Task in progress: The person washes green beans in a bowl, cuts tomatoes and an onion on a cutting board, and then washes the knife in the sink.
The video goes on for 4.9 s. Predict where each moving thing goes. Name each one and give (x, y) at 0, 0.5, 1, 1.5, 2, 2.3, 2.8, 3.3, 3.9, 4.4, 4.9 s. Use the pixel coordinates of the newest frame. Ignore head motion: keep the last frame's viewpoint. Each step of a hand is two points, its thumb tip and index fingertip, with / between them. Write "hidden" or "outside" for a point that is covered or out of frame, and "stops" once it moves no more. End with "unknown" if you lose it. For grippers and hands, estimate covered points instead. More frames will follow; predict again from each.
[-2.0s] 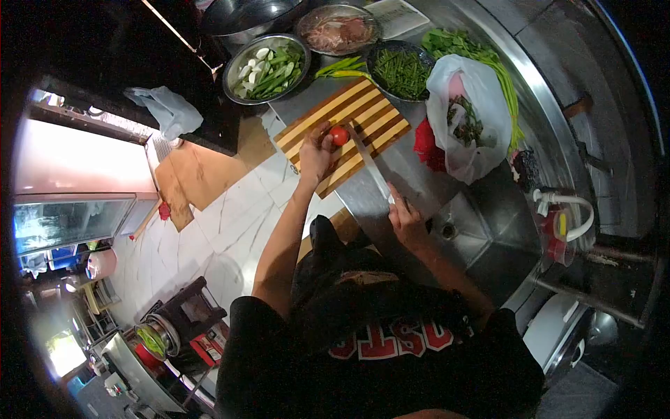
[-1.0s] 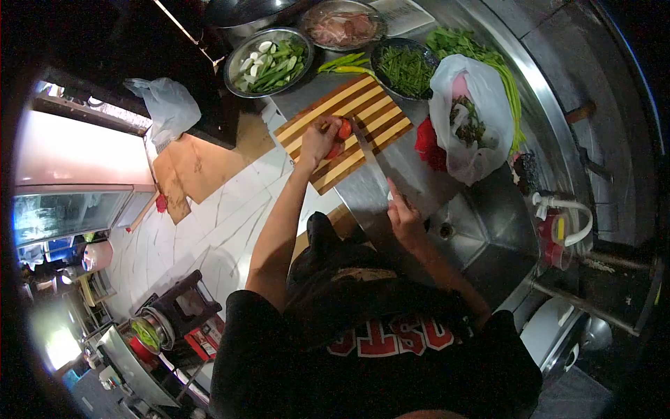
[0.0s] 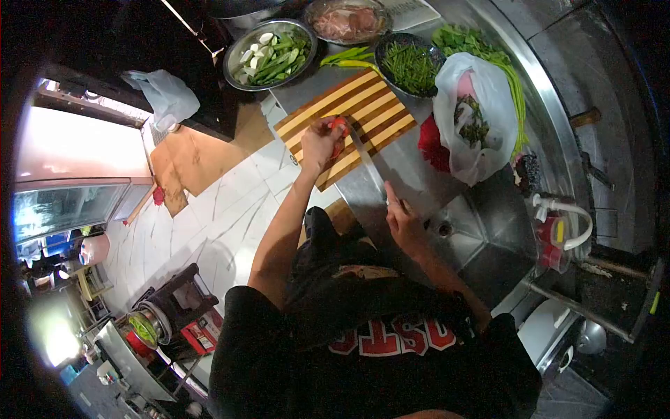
kitchen knife with white handle: (373, 170) (360, 153) (365, 165) (373, 156) (390, 163) (380, 165) (381, 173) (385, 173) (376, 177) (361, 161) (362, 159)
red tomato: (339, 127) (338, 127) (340, 124) (366, 114) stops
red tomato: (337, 148) (337, 148) (333, 143) (329, 138) (326, 133) (326, 134) (340, 130) (341, 133) (339, 132) (337, 131) (341, 122)
left hand: (340, 124)/(333, 118) (341, 122)/(336, 123) (328, 118)/(321, 116) (338, 131)/(328, 126) (306, 105)/(326, 110) (316, 124)/(324, 119) (332, 126)/(334, 117) (345, 133)/(333, 125) (346, 131)/(334, 126) (344, 131)/(332, 127) (339, 126)/(328, 125)
right hand: (393, 206)/(391, 182) (380, 195)/(375, 168) (382, 198)/(377, 172) (390, 191)/(388, 162) (410, 195)/(409, 166) (400, 201)/(394, 171) (401, 207)/(398, 181) (404, 209)/(400, 186) (389, 221)/(388, 186) (378, 201)/(378, 170) (380, 195)/(377, 162)

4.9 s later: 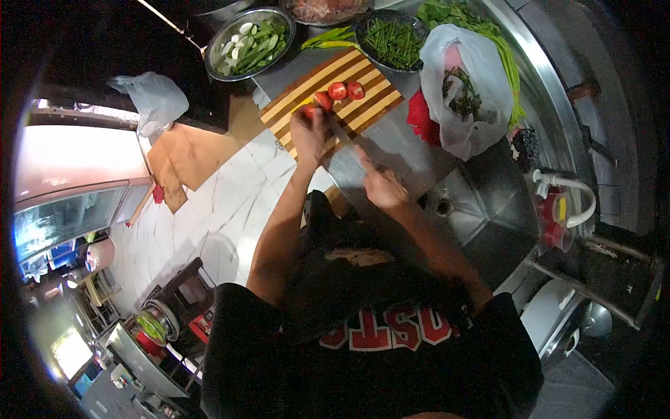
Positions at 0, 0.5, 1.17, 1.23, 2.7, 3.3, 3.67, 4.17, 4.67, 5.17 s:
kitchen knife with white handle: (345, 138) (396, 121) (402, 111) (398, 111) hidden hidden hidden hidden hidden hidden
red tomato: (321, 103) (331, 104) (344, 108) (344, 108) hidden hidden hidden hidden hidden hidden
left hand: (320, 107)/(309, 107) (329, 113)/(307, 93) (312, 120)/(314, 102) (315, 117)/(316, 101) (230, 331)/(223, 326) (298, 366)/(301, 363) (316, 370)/(318, 366) (339, 373)/(340, 369) (351, 383)/(352, 378) (353, 390)/(355, 385)
right hand: (367, 173)/(361, 140) (414, 161)/(411, 132) (411, 151)/(411, 124) (409, 152)/(409, 126) (287, 251)/(279, 244) (229, 299)/(228, 295) (218, 317)/(218, 315) (248, 363)/(250, 361) (274, 379)/(276, 379) (278, 395)/(279, 392)

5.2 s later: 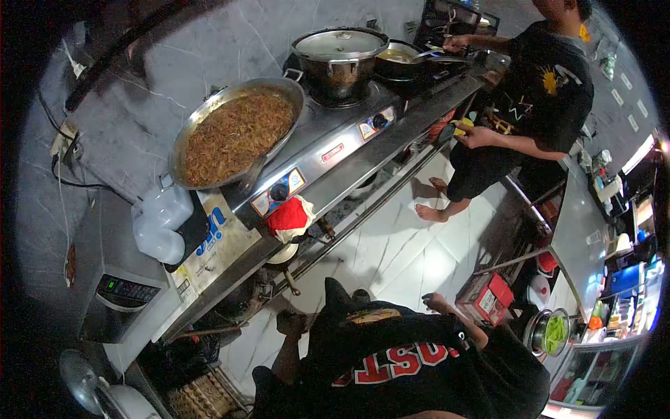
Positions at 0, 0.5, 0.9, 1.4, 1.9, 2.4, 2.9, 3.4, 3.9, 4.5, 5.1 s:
left hand: (308, 320)/(306, 322) (292, 309)/(291, 312) (280, 309)/(280, 312) (275, 310)/(276, 312) (285, 295)/(285, 297) (296, 293)/(295, 295) (334, 303)/(333, 305) (407, 324)/(403, 324) (407, 332)/(401, 331) (392, 368)/(388, 357) (420, 324)/(413, 328)
right hand: (422, 299)/(420, 298) (409, 314)/(405, 305) (396, 310)/(393, 307) (353, 242)/(355, 230) (361, 284)/(364, 278) (385, 366)/(383, 369) (394, 391)/(391, 390) outside (325, 410)/(323, 408) (306, 417)/(304, 415) (403, 401)/(402, 401)

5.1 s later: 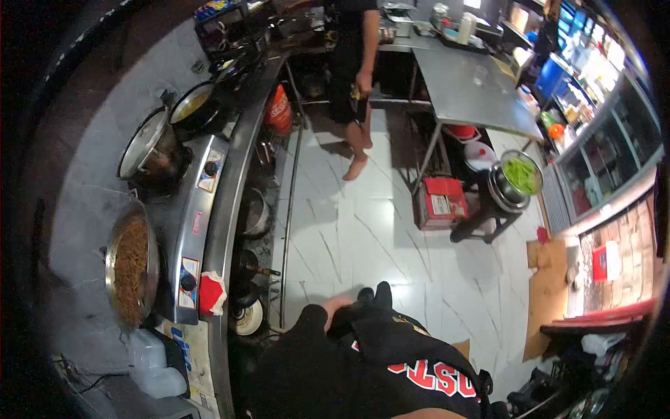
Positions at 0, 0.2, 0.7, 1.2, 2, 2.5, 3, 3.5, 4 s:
left hand: (355, 290)/(360, 296) (340, 280)/(347, 284) (344, 228)/(337, 228) (390, 106)/(387, 103) (372, 37)/(372, 37) (344, 10)/(346, 8) outside outside outside
right hand: (442, 344)/(443, 343) (424, 307)/(423, 308) (435, 226)/(439, 229) (413, 119)/(412, 115) (378, 55)/(378, 55) (369, 27)/(367, 31) (358, 8)/(355, 11) (335, 4)/(334, 6) (322, 2)/(322, 4)

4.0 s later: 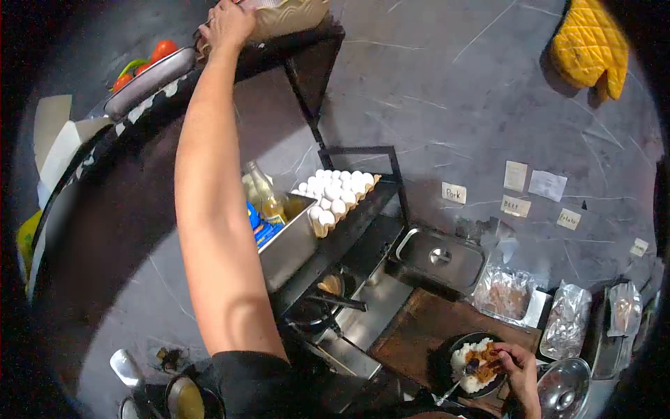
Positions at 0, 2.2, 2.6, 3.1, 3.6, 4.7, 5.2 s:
left hand: (204, 18)/outside (284, 65)/(282, 65) (299, 77)/(297, 77) (309, 83)/(309, 82) (270, 19)/(271, 18) outside unknown
right hand: (502, 350)/(498, 346) (510, 333)/(507, 331) (519, 338)/(517, 334) (525, 343)/(524, 339) (474, 392)/(478, 391) (472, 410)/(474, 405) outside

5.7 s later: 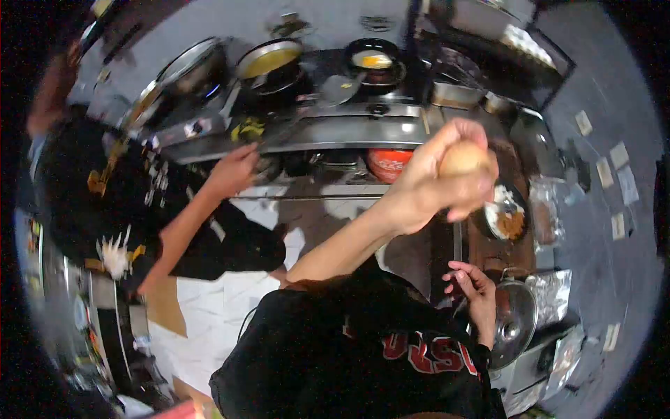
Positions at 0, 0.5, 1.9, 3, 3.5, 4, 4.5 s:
kitchen knife with white handle: hidden hidden hidden (81, 322) (91, 327) (88, 336) (90, 338)
yellow onion: (464, 166) (94, 351) (94, 320) (89, 338) (93, 343) stops
left hand: (485, 181)/(479, 145) (95, 371)/(81, 353) (92, 326)/(91, 320) (87, 338)/(90, 340) (92, 339)/(93, 346) stops
right hand: (460, 269)/(453, 263) (265, 281)/(259, 268) (93, 285)/(94, 286) (83, 314)/(81, 314) (94, 320)/(91, 320) (91, 329)/(90, 329) (93, 332)/(93, 332)

